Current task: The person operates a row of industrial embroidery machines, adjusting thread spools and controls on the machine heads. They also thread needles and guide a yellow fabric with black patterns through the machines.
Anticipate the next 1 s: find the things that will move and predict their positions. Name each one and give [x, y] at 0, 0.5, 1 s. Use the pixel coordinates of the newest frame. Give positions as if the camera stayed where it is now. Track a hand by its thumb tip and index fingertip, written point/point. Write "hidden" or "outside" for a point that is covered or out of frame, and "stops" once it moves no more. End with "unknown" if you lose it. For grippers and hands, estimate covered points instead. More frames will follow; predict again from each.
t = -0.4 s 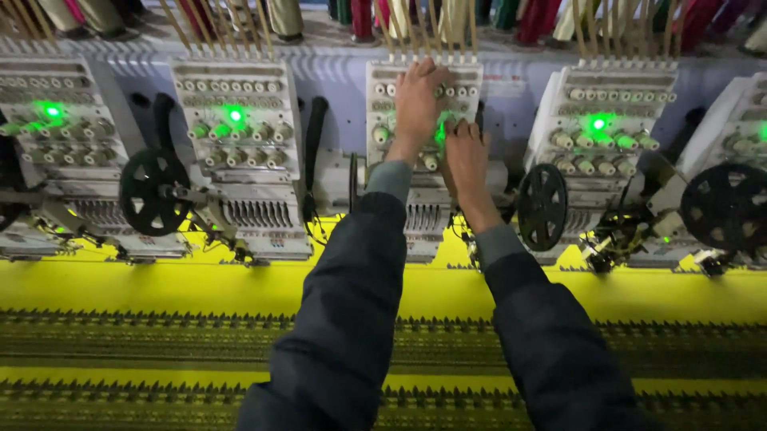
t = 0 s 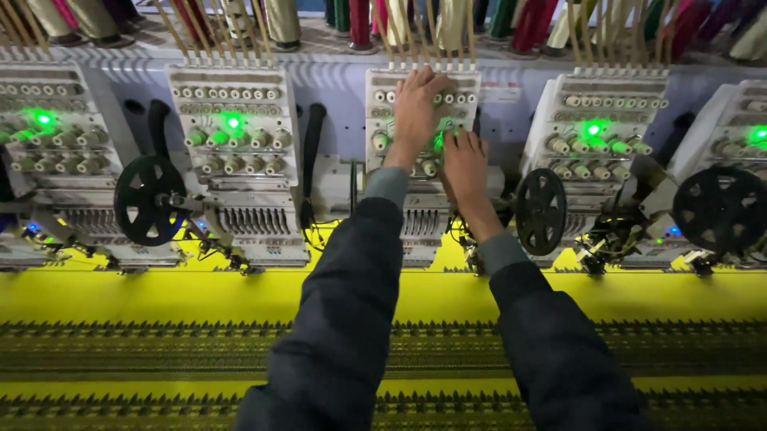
right hand: [452, 141]/[450, 136] [457, 147]/[449, 134] [463, 155]/[453, 145]

